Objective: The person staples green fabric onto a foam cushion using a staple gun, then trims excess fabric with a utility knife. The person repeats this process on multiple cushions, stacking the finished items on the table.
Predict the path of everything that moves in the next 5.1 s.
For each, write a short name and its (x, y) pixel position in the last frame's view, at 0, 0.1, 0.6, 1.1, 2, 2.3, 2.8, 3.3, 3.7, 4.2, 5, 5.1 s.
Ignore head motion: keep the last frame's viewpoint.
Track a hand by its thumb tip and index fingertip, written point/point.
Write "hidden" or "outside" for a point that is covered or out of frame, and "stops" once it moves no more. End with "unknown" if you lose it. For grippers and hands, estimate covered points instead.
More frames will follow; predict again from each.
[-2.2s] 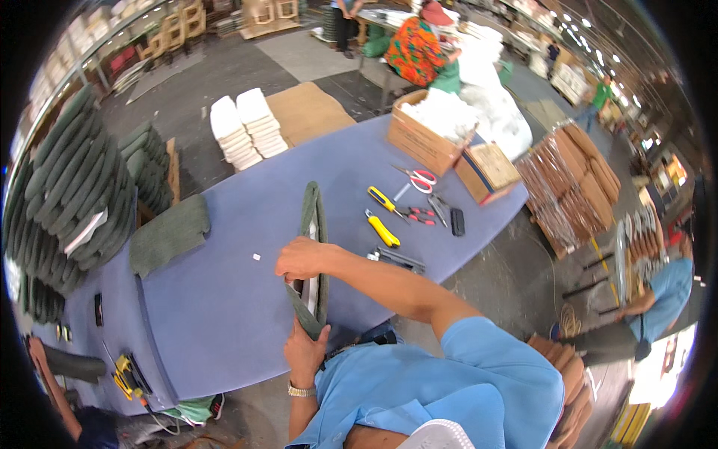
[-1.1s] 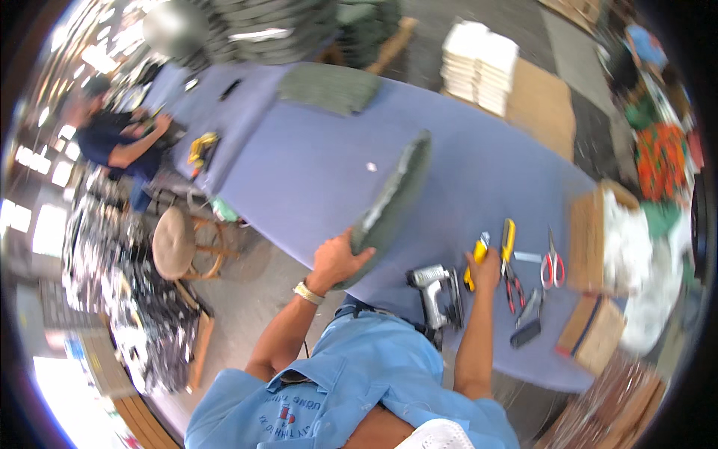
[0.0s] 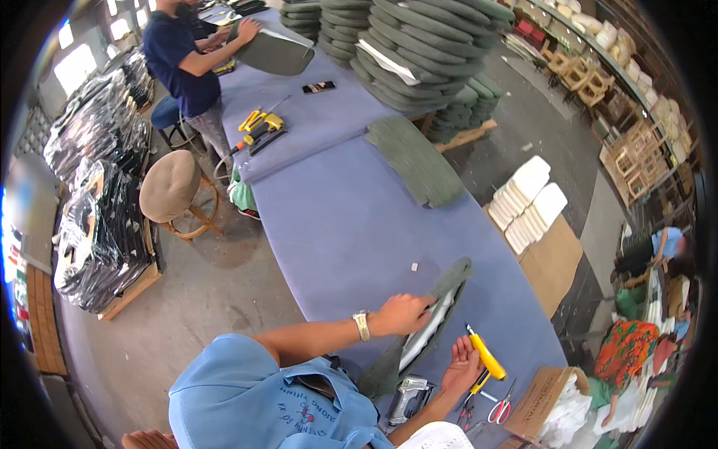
green fabric-covered cushion: (422, 329) (419, 321) (426, 306) (428, 301) (426, 306) stops
yellow utility knife: (486, 354) (477, 342) (483, 311) (477, 291) (471, 285) (470, 284) (469, 285) (469, 292) (463, 303) (458, 314) (469, 289) (467, 291)
left hand: (425, 316)/(433, 301) (428, 296)/(436, 273) (433, 254)/(444, 231) (445, 258)/(446, 248) (449, 257)/(439, 260) (451, 257)/(442, 262) (452, 258)/(443, 262) (454, 257)/(447, 263) stops
right hand: (481, 353)/(480, 339) (483, 342)/(480, 331) (469, 300)/(484, 294) (465, 280)/(478, 272) (459, 275)/(471, 264) (459, 274)/(470, 261) (458, 275)/(468, 264) (458, 283)/(467, 272) (452, 296)/(463, 284) (448, 305)/(460, 293) (461, 278)/(471, 267) (460, 279)/(469, 268)

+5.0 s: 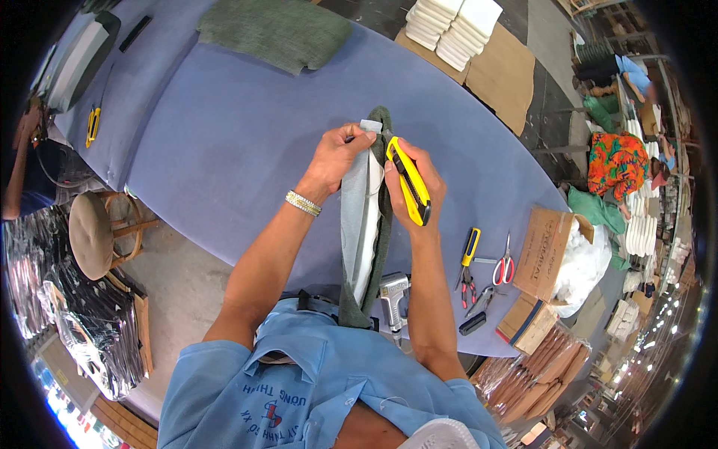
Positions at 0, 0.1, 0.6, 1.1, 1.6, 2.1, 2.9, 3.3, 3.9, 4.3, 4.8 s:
green fabric-covered cushion: (368, 219) (368, 218) (368, 221) (367, 222) (365, 221) (361, 226) (359, 229) (387, 266) (357, 239) (366, 240) (362, 234)
yellow utility knife: (408, 182) (406, 185) (429, 220) (410, 213) (409, 219) (402, 264) (373, 355) (365, 358) (365, 356) (369, 362) (364, 370)
thin gray-green fabric strip: hidden hidden hidden hidden hidden hidden (349, 208) (353, 214) (359, 223) (375, 231) (375, 216)
left hand: (373, 134)/(370, 143) (373, 133)/(370, 142) (387, 155)/(365, 152) (376, 151)/(360, 153) (376, 147)/(358, 154) (372, 139)/(363, 146) (364, 112)/(365, 117) (386, 264)/(384, 255) (363, 294)/(332, 298) (370, 288)/(344, 304) (360, 275)/(341, 298)
right hand: (392, 163)/(400, 144) (391, 166)/(399, 146) (414, 197)/(430, 179) (393, 193)/(405, 174) (391, 201)/(400, 181) (385, 245)/(395, 226) (360, 341)/(372, 325) (354, 345)/(366, 327) (353, 342)/(366, 327) (357, 347)/(371, 333) (351, 357)/(362, 343)

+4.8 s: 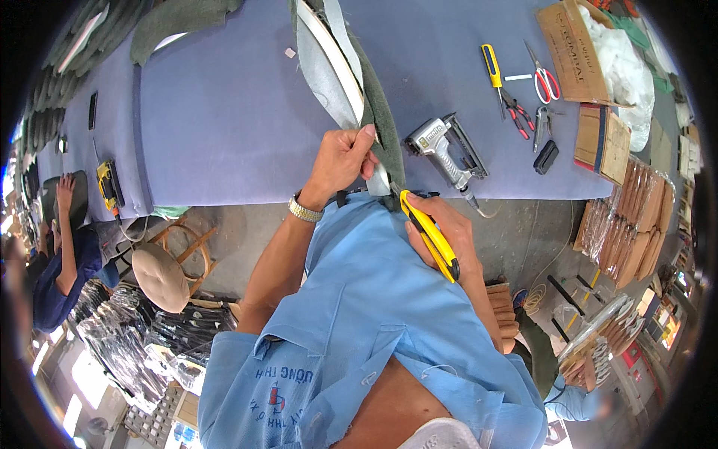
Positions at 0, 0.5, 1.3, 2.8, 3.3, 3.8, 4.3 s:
green fabric-covered cushion: (351, 88) (330, 103) (323, 113) stops
yellow utility knife: (431, 236) (488, 121) (466, 108) stops
thin gray-green fabric strip: (350, 62) (289, 115) (287, 154) hidden hidden (413, 258) (427, 239)
left hand: (372, 127)/(371, 165) (301, 139)/(309, 164) (300, 169)/(310, 177) (398, 237)/(401, 238) (420, 229)/(413, 232) (400, 259)/(407, 247) (387, 253)/(386, 256)
right hand: (409, 226)/(410, 199) (478, 126)/(493, 115) outside outside outside (422, 253)/(406, 250) (448, 215)/(444, 208)

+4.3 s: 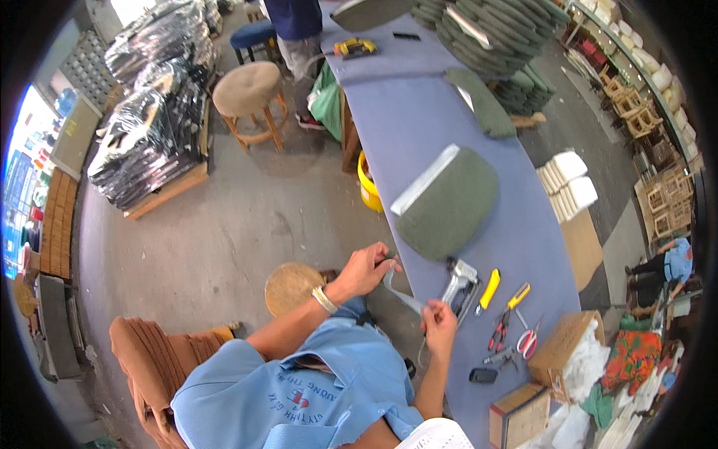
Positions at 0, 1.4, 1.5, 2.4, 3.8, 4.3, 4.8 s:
green fabric-covered cushion: (447, 202) (447, 202) (447, 202) (447, 202) (468, 192) (467, 197) (429, 191)
left hand: (391, 262)/(385, 264) (398, 289)/(399, 297) (388, 281)/(389, 288) (335, 218)/(338, 220) (448, 186)/(449, 204) (460, 180)/(455, 186) (370, 193)/(369, 206)
right hand: (424, 308)/(425, 304) (395, 297)/(401, 284) (395, 292)/(399, 282) (462, 242)/(465, 242) (462, 192)/(479, 198) (457, 211)/(469, 209) (428, 231)/(432, 234)

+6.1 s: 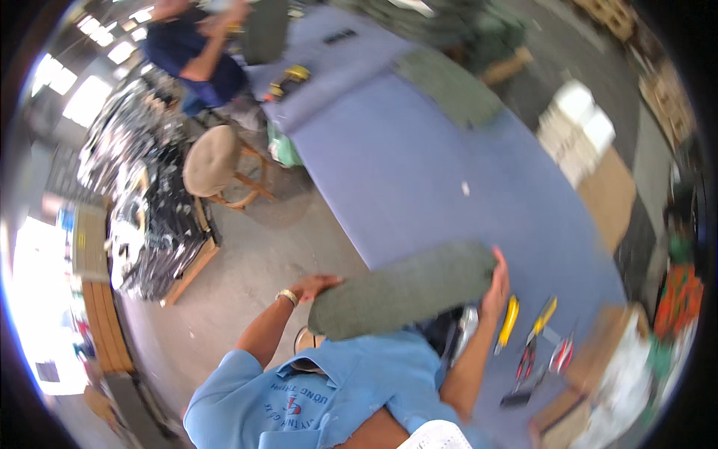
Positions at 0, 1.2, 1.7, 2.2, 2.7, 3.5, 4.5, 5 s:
green fabric-covered cushion: (404, 291) (429, 293) (418, 290) (417, 292) (421, 296) (418, 281) (418, 259) (422, 268)
left hand: (342, 282)/(345, 279) (465, 271)/(468, 256) (465, 276)/(478, 255) (474, 265)/(477, 253) (480, 259)/(484, 252) (455, 252)/(472, 246) (441, 229)/(456, 225) (448, 241)/(462, 234)
right hand: (500, 265)/(496, 250) (471, 282)/(485, 262) (476, 271)/(482, 260) (483, 258)/(487, 258) (491, 252)/(494, 258) outside (526, 416)/(529, 406) outside

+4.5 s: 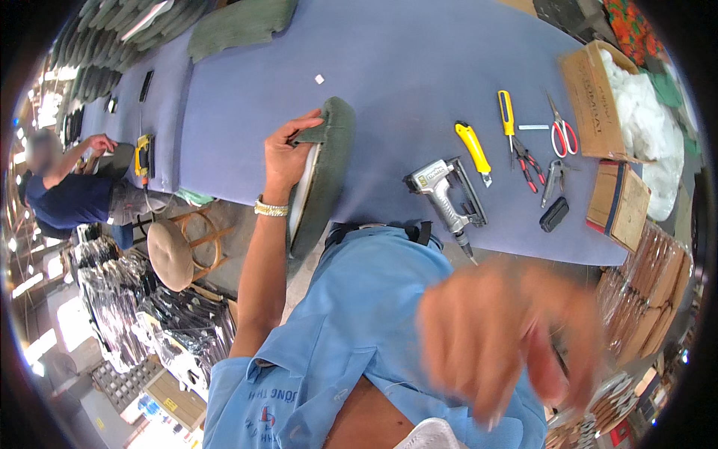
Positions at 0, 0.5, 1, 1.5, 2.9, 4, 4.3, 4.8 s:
green fabric-covered cushion: (319, 180) (327, 184) (326, 186) (332, 185) (334, 192) stops
yellow utility knife: (473, 150) (473, 150) (469, 144) (465, 138) (368, 172) stops
left hand: (314, 136)/(321, 120) (329, 139)/(334, 122) (324, 134)/(328, 120) (334, 131)/(343, 114) (340, 118)/(335, 124) stops
right hand: (528, 293)/(518, 277) outside/(436, 436) (466, 142)/(459, 125) (465, 146)/(475, 132) (356, 156)/(362, 153) stops

